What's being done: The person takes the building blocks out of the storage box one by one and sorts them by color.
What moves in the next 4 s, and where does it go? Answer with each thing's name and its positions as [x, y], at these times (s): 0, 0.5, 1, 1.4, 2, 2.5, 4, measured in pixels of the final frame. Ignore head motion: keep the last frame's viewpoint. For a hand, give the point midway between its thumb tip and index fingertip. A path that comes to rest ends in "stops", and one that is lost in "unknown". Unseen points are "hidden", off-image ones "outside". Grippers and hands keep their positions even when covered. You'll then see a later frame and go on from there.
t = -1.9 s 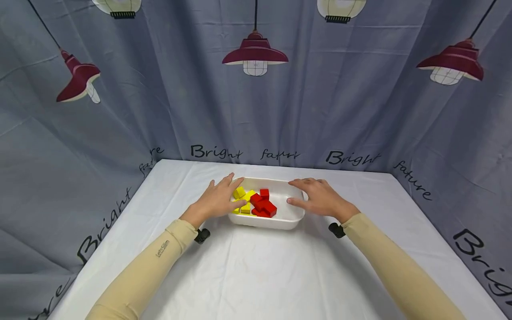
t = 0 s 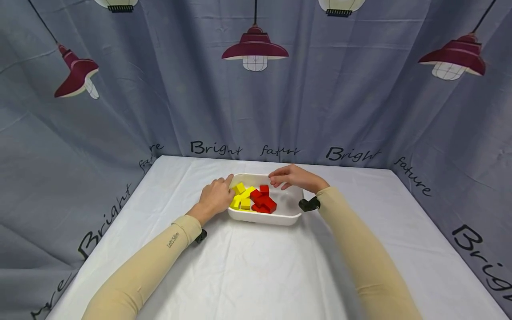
red cube block: [264, 189] [264, 189] [264, 189] [263, 191] [263, 190] [264, 190] [286, 177]
right hand: [277, 180] [275, 188] [273, 190] [272, 192] [273, 193] [273, 191] [296, 177]

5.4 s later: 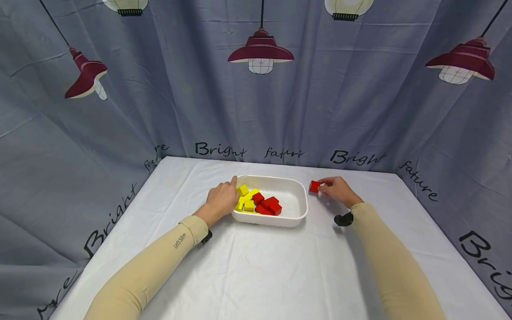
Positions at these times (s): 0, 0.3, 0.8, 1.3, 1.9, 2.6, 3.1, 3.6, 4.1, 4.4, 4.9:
right hand: [325, 186] [323, 188] [323, 188] [323, 186] [315, 185] [300, 186] [289, 187] [282, 190] [277, 193] [276, 195] [278, 198]

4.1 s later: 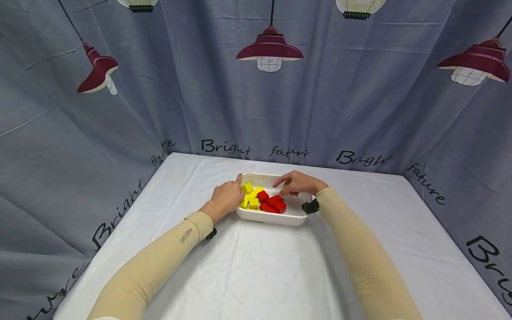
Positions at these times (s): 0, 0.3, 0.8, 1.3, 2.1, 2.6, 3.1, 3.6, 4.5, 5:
long red block: [274, 200] [274, 200] [274, 200] [274, 199] [273, 199] [274, 197] [277, 190] [290, 181] [318, 180] [323, 193]
right hand: [282, 192] [281, 194] [283, 197] [286, 198] [285, 199] [286, 198] [288, 191] [301, 183] [328, 182] [333, 195]

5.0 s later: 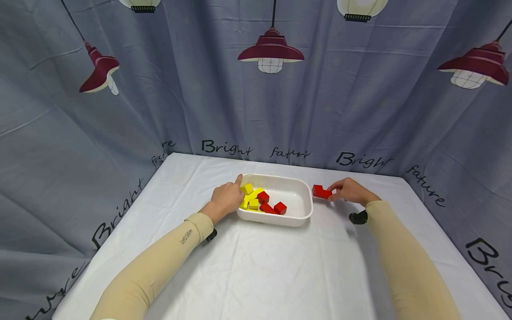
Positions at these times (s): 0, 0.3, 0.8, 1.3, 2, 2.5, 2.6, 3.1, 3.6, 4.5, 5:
right hand: [334, 196] [333, 200] [331, 196] [339, 197] [344, 192] [342, 193] [342, 192] [341, 190] [337, 187] [317, 188] [306, 192]

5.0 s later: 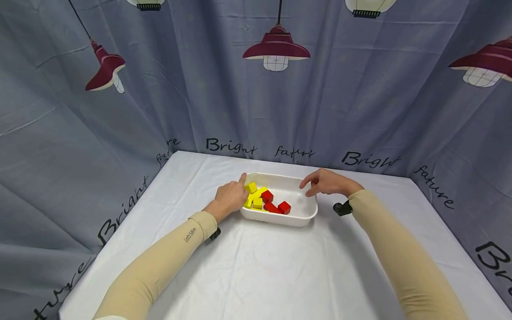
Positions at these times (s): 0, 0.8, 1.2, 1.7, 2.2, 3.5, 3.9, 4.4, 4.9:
red cube block: [284, 207] [284, 207] [284, 207] [284, 207] [283, 207] [310, 181] [322, 178] [337, 178] [345, 183]
right hand: [310, 192] [296, 201] [293, 202] [291, 207] [292, 206] [317, 181] [328, 177] [343, 178] [354, 183]

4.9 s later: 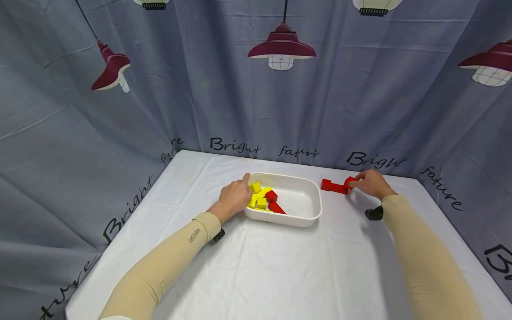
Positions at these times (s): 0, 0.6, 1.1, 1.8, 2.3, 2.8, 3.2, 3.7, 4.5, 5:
right hand: [359, 183] [368, 190] [363, 192] [366, 189] [356, 182] [331, 181] [314, 193] [303, 204] [295, 216] [294, 215]

